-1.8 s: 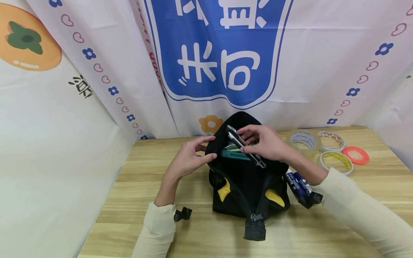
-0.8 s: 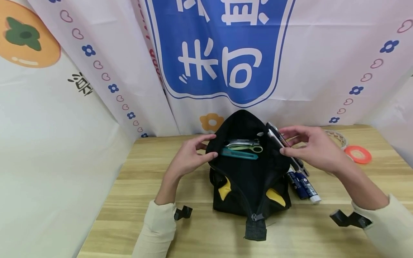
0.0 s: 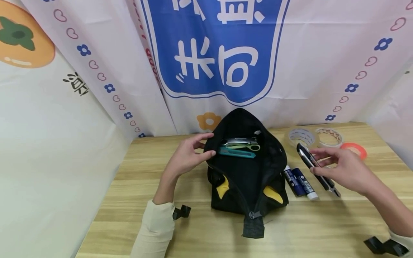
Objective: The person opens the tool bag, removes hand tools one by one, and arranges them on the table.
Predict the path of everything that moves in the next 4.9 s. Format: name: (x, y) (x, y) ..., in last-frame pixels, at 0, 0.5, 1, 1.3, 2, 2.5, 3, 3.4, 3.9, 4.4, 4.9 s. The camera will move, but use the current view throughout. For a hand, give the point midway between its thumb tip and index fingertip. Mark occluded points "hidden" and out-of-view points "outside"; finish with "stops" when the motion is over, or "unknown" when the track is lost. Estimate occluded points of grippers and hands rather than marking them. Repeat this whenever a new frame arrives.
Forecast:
black and silver utility knife: (318, 171) (324, 185) (323, 191) stops
right hand: (302, 160) (308, 176) (308, 181) (308, 175) (283, 144) (261, 132) (240, 133) (230, 136) (223, 141) (225, 148) (228, 158)

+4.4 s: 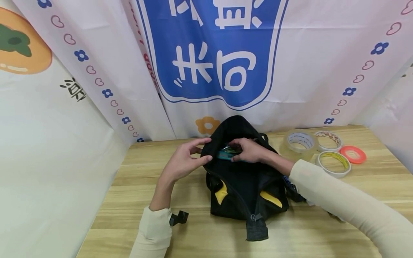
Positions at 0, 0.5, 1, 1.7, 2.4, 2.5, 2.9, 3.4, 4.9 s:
teal utility knife: (231, 156) (234, 163) (238, 159) (260, 154) (308, 166) (315, 169) (335, 183) (342, 195) (336, 195)
right hand: (224, 152) (227, 162) (229, 156) (249, 151) (296, 161) (303, 163) (322, 177) (330, 187) (269, 145)

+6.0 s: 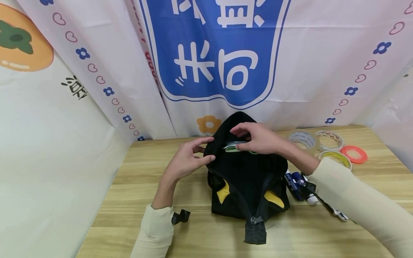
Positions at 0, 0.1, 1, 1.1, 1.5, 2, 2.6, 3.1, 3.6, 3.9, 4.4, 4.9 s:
silver-gray utility knife: (237, 144) (237, 144) (238, 145) (238, 144) (238, 151) (238, 156) (242, 154) (249, 148) (277, 150) (301, 159) (339, 180) (358, 195)
right hand: (228, 139) (228, 139) (229, 146) (229, 147) (229, 150) (232, 154) (236, 154) (244, 148) (272, 151) (295, 158) (331, 176) (348, 190)

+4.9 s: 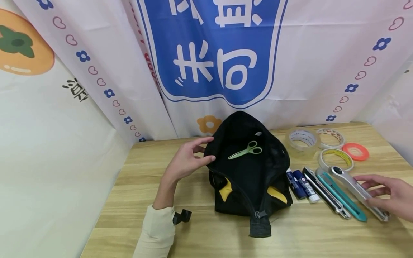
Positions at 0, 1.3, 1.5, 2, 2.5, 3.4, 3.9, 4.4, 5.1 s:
silver-gray utility knife: (359, 193) (346, 191) stops
light green scissors: (247, 150) (247, 150) (247, 150) (247, 150) (247, 150) (247, 150) (238, 155) (239, 158) (239, 164)
right hand: (350, 188) (318, 160) (304, 152) (272, 138) (248, 134) (226, 141) (226, 151) (229, 159) (229, 162)

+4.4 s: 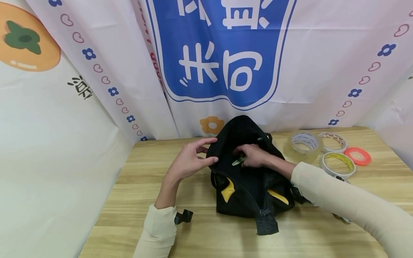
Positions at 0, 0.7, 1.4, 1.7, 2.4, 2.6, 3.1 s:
light green scissors: (242, 160) (242, 165) (241, 163) (243, 159) (251, 147) (268, 143) (320, 154)
right hand: (231, 160) (232, 163) (231, 163) (232, 158) (242, 145) (257, 142) (305, 152)

